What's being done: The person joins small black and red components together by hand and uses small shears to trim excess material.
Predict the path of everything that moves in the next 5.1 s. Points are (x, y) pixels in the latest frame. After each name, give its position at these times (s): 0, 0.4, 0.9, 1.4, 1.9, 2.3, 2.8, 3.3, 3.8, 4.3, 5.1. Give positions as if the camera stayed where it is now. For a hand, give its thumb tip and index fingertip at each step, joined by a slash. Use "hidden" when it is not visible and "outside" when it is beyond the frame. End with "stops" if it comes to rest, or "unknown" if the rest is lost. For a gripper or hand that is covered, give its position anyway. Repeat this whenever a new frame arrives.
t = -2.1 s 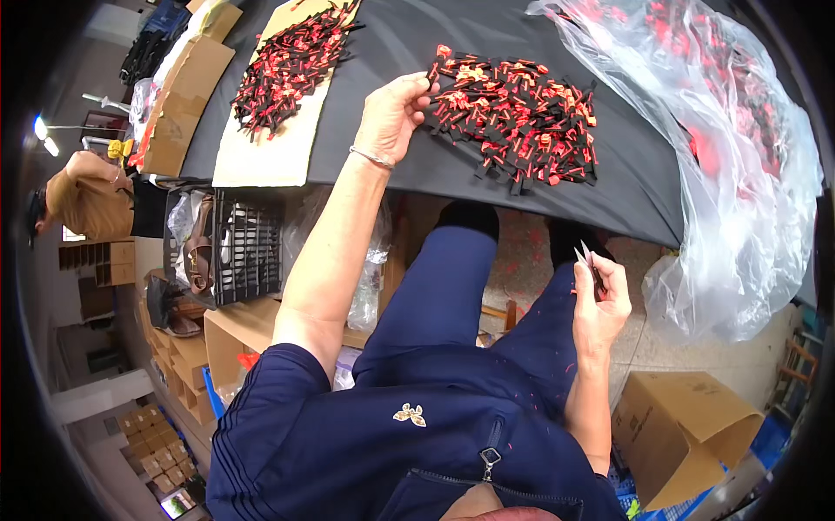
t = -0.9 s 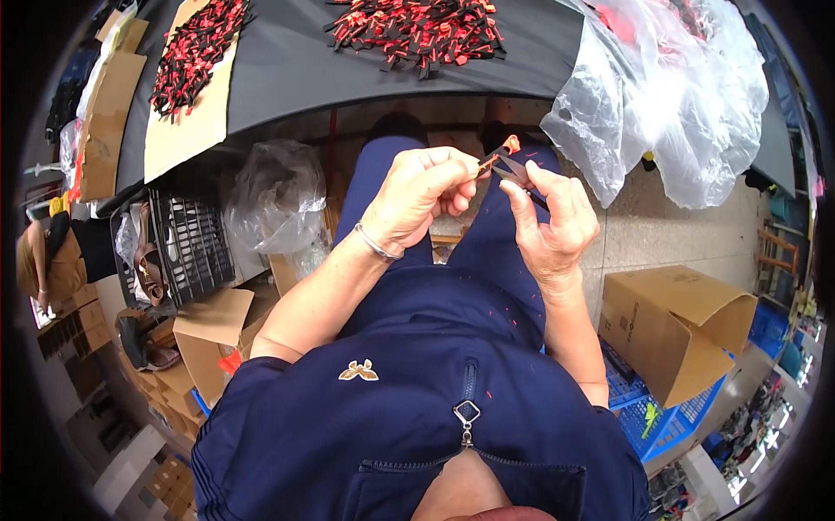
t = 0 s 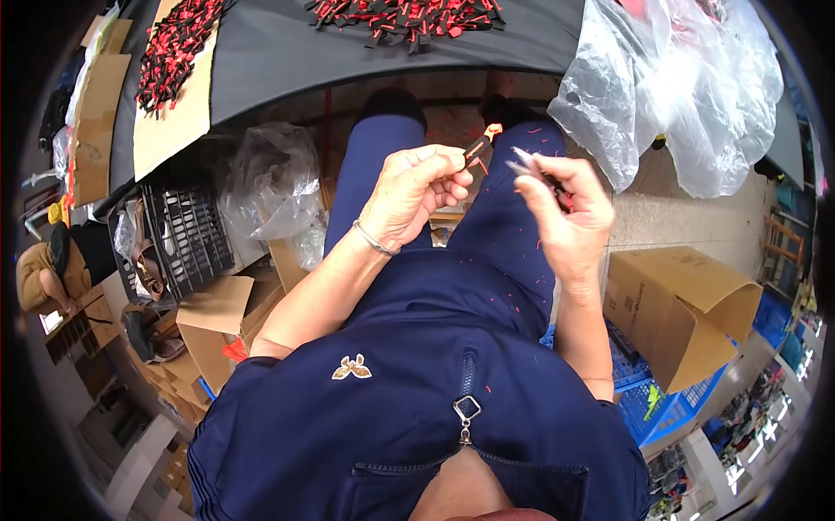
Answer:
small metal thread shears: (541, 176) (515, 181) (523, 181) (521, 160) (534, 166) (523, 186) (520, 186) (537, 161) (527, 156) (520, 146) (504, 124)
small black and red zipper pull: (480, 143) (493, 154) (495, 158) (499, 180) (501, 168) (504, 162) (499, 166) (491, 154) hidden hidden hidden
small black and red zipper pull: hidden hidden hidden hidden hidden hidden hidden hidden hidden (332, 18) (478, 102)
left hand: (453, 159)/(464, 162) (466, 168)/(479, 169) (470, 171)/(481, 173) (480, 185)/(485, 178) (485, 179)/(488, 179) (483, 175)/(483, 173) (479, 176)/(482, 178) (472, 166)/(475, 169) (197, 23)/(206, 11) (322, 25)/(314, 17) (449, 114)/(453, 115)
right hand: (524, 183)/(538, 164) (504, 187)/(523, 173) (510, 185)/(526, 177) (504, 163)/(513, 143) (505, 162)/(524, 136) (508, 187)/(526, 182) (504, 185)/(522, 184) (523, 162)/(533, 161) (518, 155)/(523, 152) unknown

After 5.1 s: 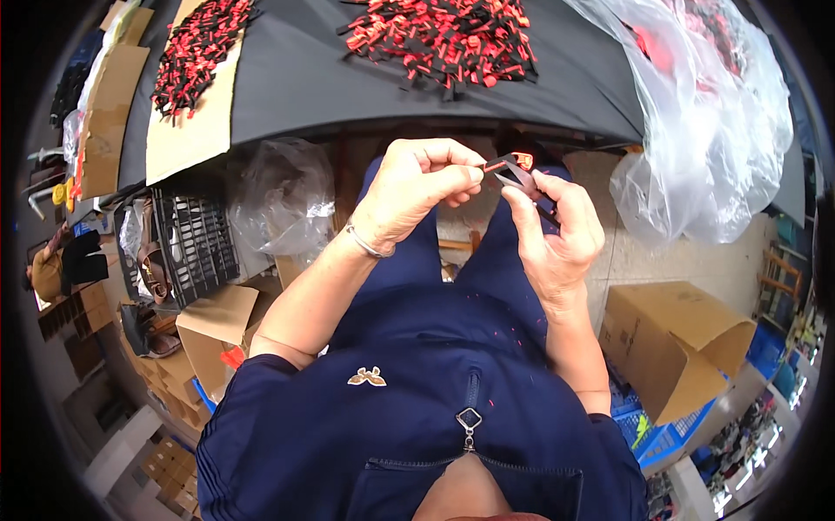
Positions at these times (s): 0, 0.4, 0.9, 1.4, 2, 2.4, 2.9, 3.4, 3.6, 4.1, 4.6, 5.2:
small metal thread shears: (528, 186) (540, 213) (530, 210) (572, 350) (581, 263) (524, 202) (519, 243) (512, 248) (544, 249) (514, 249) (508, 245) (515, 243)
small black and red zipper pull: (506, 162) (527, 190) (520, 193) (489, 184) (485, 184) (488, 209) (498, 226) (492, 241) (485, 235) (497, 234) (489, 239) (490, 237)
left hand: (478, 172)/(480, 170) (503, 201)/(506, 196) (511, 205)/(514, 201) (474, 196)/(478, 197) (471, 196)/(475, 192) (470, 218)/(476, 215) (482, 234)/(486, 232) (475, 244)/(481, 247) (467, 240)/(473, 243) (478, 239)/(484, 239) (473, 236)/(481, 238) (481, 249)/(486, 251)
right hand: (511, 191)/(538, 175) (527, 212)/(553, 204) (522, 217)/(528, 208) (559, 339)/(575, 331) (567, 250)/(585, 243) (509, 206)/(524, 187) (509, 244)/(525, 238) (498, 249)/(511, 240) (553, 247)/(536, 235) (505, 253)/(519, 245) (502, 251)/(515, 245) (499, 241)/(502, 237)

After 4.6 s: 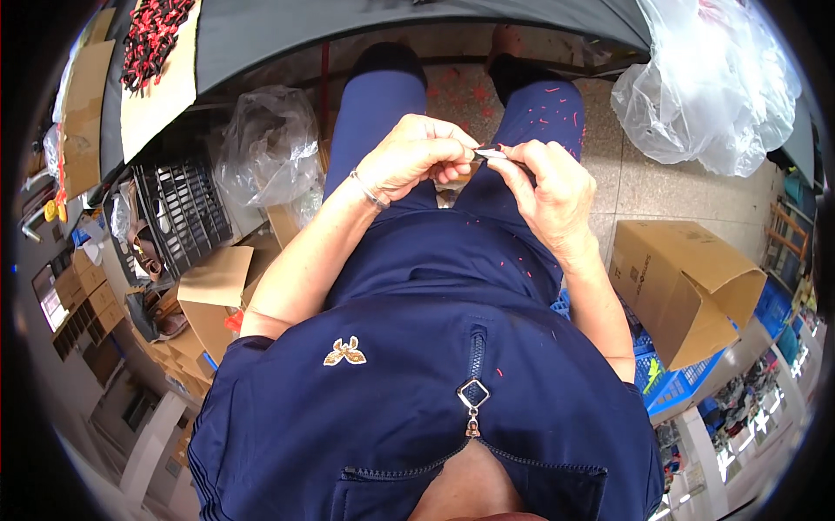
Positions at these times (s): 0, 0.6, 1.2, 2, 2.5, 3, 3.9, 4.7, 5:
small metal thread shears: (506, 156) (514, 155) (534, 136) (529, 143) (510, 146) (529, 118) (533, 98) (528, 118) (529, 121)
small black and red zipper pull: (484, 151) (484, 150) (502, 141) (499, 126) (493, 120) hidden hidden hidden hidden
small black and red zipper pull: hidden hidden hidden hidden hidden hidden (415, 3) (509, 98) (505, 104)
left hand: (465, 149)/(474, 151) (475, 164)/(481, 166) (482, 162)/(494, 148) (475, 140)/(482, 141) (473, 139)/(478, 139) outside (376, 23)/(389, 23) (479, 104)/(488, 107) (479, 103)/(487, 109)
right hand: (500, 164)/(514, 156) (496, 154)/(499, 150) (507, 135)/(503, 145) (513, 148)/(528, 130) (502, 147)/(514, 144) (525, 120)/(528, 116) (519, 103)/(530, 94) (515, 124)/(539, 115) (518, 124)/(537, 117)

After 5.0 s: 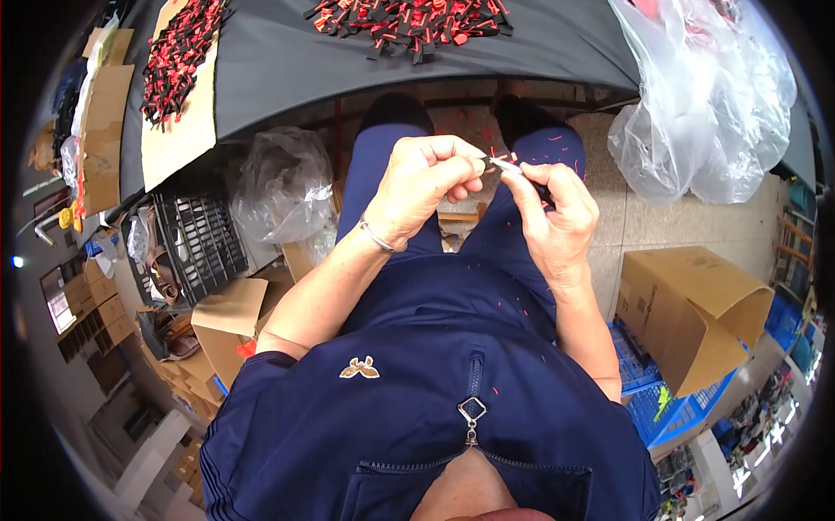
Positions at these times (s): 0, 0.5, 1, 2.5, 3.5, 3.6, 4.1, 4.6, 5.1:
small metal thread shears: (522, 175) (526, 174) (523, 183) (540, 181) (521, 185) (515, 183) (524, 167) (520, 160) (511, 125)
small black and red zipper pull: (498, 160) (500, 160) (505, 177) (507, 185) (509, 163) (501, 167) hidden hidden hidden
small black and red zipper pull: hidden hidden hidden hidden hidden hidden hidden (332, 21) (427, 55)
left hand: (474, 161)/(483, 165) (470, 160)/(480, 169) (490, 166)/(497, 173) (495, 192)/(497, 185) (485, 177)/(488, 178) (478, 178)/(481, 178) (276, 38)/(280, 29) (322, 29)/(323, 30) (395, 77)/(405, 77)
right hand: (512, 178)/(528, 171) (515, 179)/(535, 168) (512, 191)/(518, 179) (516, 179)/(523, 166) (511, 185)/(525, 185) (510, 184)/(523, 184) (514, 170)/(521, 162) (508, 161)/(516, 154) (493, 131)/(507, 119)

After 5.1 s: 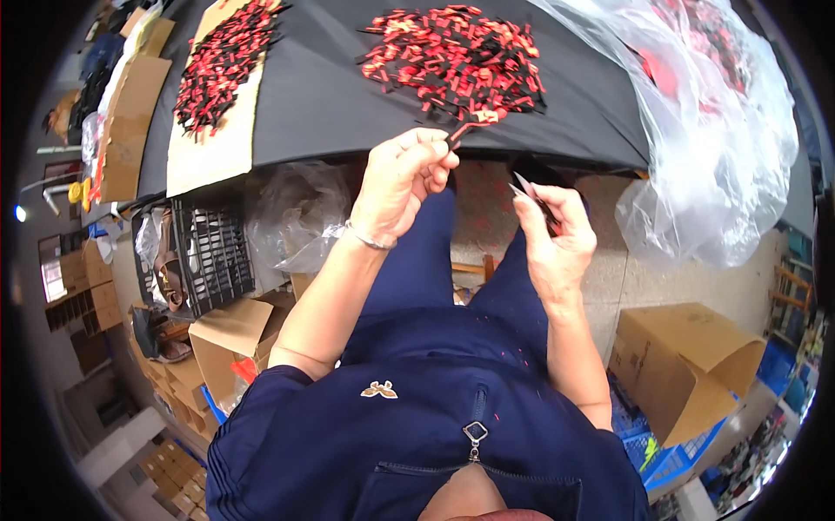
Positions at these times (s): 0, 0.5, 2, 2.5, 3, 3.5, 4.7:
small metal thread shears: (535, 199) (555, 219) (566, 223) (534, 262) (461, 280) (450, 289) (583, 216)
small black and red zipper pull: (470, 125) (528, 183) (534, 207) (536, 178) hidden hidden (540, 217)
left hand: (439, 142)/(447, 142) (496, 200)/(505, 192) (508, 217)/(521, 211) (516, 190)/(524, 177) (538, 40)/(540, 21) (538, 62)/(542, 45) (515, 217)/(523, 200)
right hand: (519, 203)/(532, 193) (536, 218)/(552, 212) (539, 221)/(560, 208) (513, 247)/(523, 242) (457, 263)/(473, 247) (448, 272)/(453, 259) (561, 206)/(554, 204)

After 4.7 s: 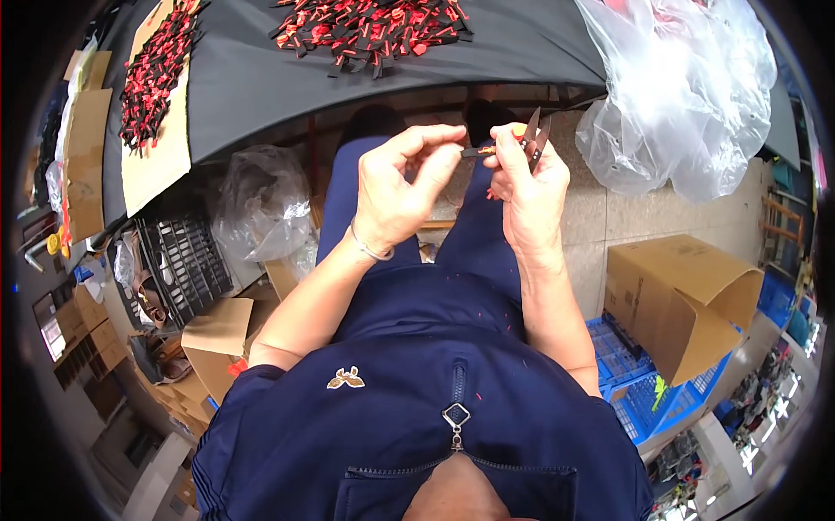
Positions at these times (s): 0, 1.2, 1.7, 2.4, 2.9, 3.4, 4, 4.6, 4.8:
small metal thread shears: (534, 143) (518, 188) (512, 180) (504, 178) (529, 180) (514, 182) (519, 178) stops
small black and red zipper pull: (484, 151) (485, 172) (485, 169) (491, 168) (492, 171) (484, 181) (491, 174) stops
left hand: (454, 156)/(462, 136) (454, 175)/(466, 173) (459, 176)/(470, 173) (470, 176)/(483, 176) (465, 172)/(479, 172) (463, 174)/(477, 178) (473, 171)/(485, 177) stops
right hand: (505, 135)/(499, 135) (503, 197)/(522, 174) (498, 188)/(517, 172) (510, 187)/(511, 173) (517, 190)/(533, 171) (513, 191)/(525, 175) (512, 188)/(528, 173) (510, 186)/(523, 170) (517, 180)/(530, 168)

